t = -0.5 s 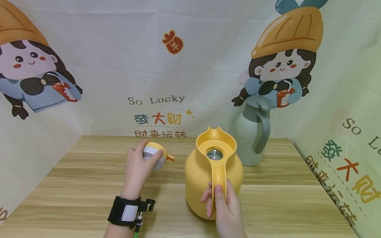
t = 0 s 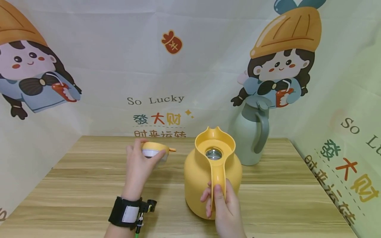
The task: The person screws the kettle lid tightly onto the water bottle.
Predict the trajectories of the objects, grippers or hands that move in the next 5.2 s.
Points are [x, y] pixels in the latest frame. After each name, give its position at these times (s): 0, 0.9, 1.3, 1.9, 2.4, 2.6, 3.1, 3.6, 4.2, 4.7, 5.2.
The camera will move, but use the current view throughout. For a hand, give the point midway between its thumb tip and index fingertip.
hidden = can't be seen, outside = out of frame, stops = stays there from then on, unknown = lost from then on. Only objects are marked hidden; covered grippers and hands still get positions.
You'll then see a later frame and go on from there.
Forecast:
yellow and white kettle lid: [155, 152] [155, 146] [154, 143] [152, 142] [153, 142] [153, 142] [153, 141] [152, 141] [152, 141] [149, 136] [148, 125]
left hand: [154, 144] [154, 138] [156, 139] [154, 139] [154, 141] [155, 141] [153, 137] [150, 136] [148, 133] [145, 128] [144, 118]

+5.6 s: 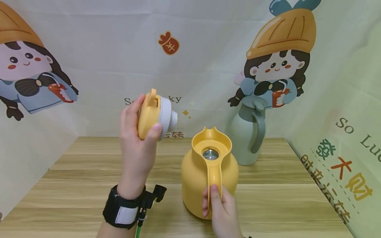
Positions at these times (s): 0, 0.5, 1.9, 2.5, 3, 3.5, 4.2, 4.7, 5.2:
yellow and white kettle lid: [154, 117] [180, 113] [214, 131] [216, 136] [215, 138] [215, 139] [215, 140] stops
left hand: [151, 112] [179, 107] [215, 129] [217, 135] [216, 138] [217, 140] [217, 141] [217, 144] [217, 145]

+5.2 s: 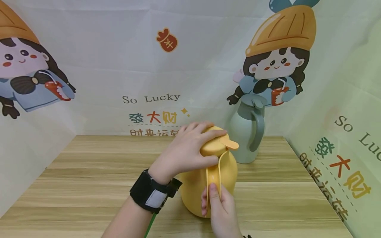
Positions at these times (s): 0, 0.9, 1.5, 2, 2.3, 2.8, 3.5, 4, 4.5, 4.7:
left hand: [215, 143] [228, 131] [228, 141] [223, 143] [217, 144] [206, 142] [186, 134] [187, 132] [198, 123] [207, 123]

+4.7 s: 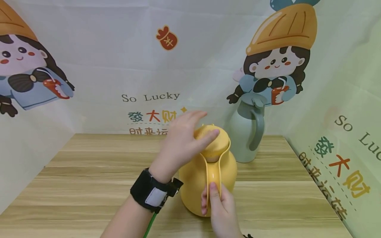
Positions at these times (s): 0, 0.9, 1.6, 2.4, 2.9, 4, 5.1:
left hand: [207, 122] [220, 137] [222, 140] [220, 136] [214, 129] [217, 132] [215, 129]

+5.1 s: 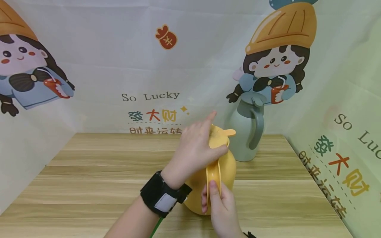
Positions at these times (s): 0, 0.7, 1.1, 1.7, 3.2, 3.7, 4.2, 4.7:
left hand: [214, 128] [220, 136] [221, 137] [223, 141] [227, 146] [224, 138] [221, 137] [219, 137]

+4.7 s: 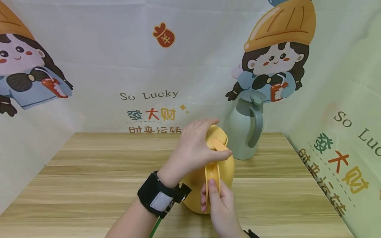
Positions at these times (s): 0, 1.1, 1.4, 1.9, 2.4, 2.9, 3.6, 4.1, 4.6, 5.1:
left hand: [217, 135] [215, 139] [215, 140] [214, 140] [214, 141] [214, 141] [175, 126] [175, 143] [177, 149] [178, 150]

